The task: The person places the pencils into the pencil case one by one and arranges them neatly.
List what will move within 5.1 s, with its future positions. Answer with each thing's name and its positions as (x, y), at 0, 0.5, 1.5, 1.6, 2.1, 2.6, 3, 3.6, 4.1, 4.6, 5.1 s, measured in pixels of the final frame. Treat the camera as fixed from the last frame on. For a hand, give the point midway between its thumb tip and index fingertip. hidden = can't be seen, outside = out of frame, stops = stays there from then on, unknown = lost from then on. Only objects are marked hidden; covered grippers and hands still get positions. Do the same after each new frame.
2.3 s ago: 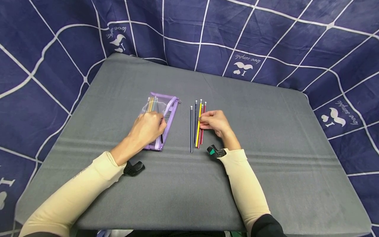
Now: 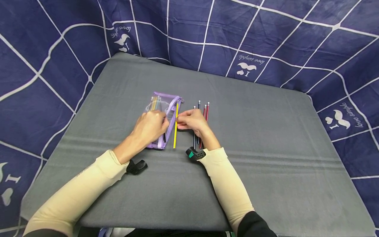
right hand: (174, 119) (168, 118) (165, 115) (165, 115) (167, 117) (169, 116) (175, 116) (183, 116) (189, 115) (196, 115) (201, 117)

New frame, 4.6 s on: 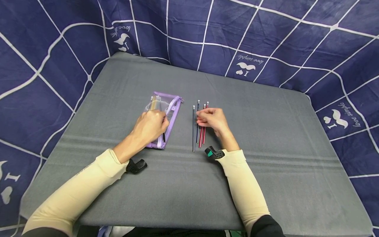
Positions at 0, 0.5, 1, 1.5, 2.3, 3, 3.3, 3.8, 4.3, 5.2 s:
red pencil: (206, 123) (206, 123) (206, 123) (205, 123) (206, 124) (207, 124) (207, 124) (208, 123) (208, 121) (196, 122)
right hand: (195, 114) (200, 116) (203, 117) (203, 120) (204, 123) (206, 122) (206, 122) (207, 121) (207, 119) (194, 120)

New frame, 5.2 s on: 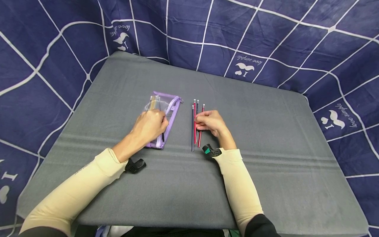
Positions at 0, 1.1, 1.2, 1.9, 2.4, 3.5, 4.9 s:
red pencil: (195, 122) (184, 123) (183, 123) (172, 126) (171, 127) (168, 127) hidden
right hand: (193, 119) (182, 121) (181, 121) (172, 119) (168, 122) (165, 119) (168, 113)

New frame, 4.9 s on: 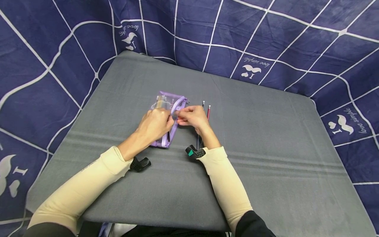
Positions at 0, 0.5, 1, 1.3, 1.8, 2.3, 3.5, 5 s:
red pencil: (207, 126) (207, 126) (207, 126) (207, 126) (207, 126) (207, 127) (209, 126) (194, 126)
right hand: (174, 114) (184, 114) (196, 115) (201, 116) (207, 119) (205, 122) (208, 122) (193, 122)

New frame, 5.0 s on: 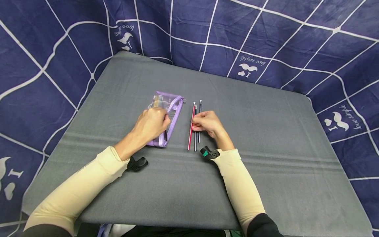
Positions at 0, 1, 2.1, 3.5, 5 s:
red pencil: (191, 126) (177, 123) (168, 125) hidden hidden
right hand: (190, 121) (175, 117) (165, 114) (176, 113) (199, 114)

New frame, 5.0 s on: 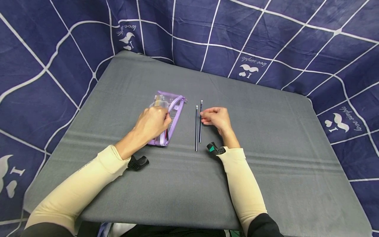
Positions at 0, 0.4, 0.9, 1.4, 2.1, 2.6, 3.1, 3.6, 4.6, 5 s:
dark blue pencil: (201, 122) (201, 122) (201, 122) (202, 122) (203, 122) (204, 123) (200, 121) (194, 122) (180, 122) (176, 123)
right hand: (200, 114) (199, 115) (199, 117) (200, 119) (201, 119) (203, 119) (198, 118) (192, 119) (178, 118) (174, 116)

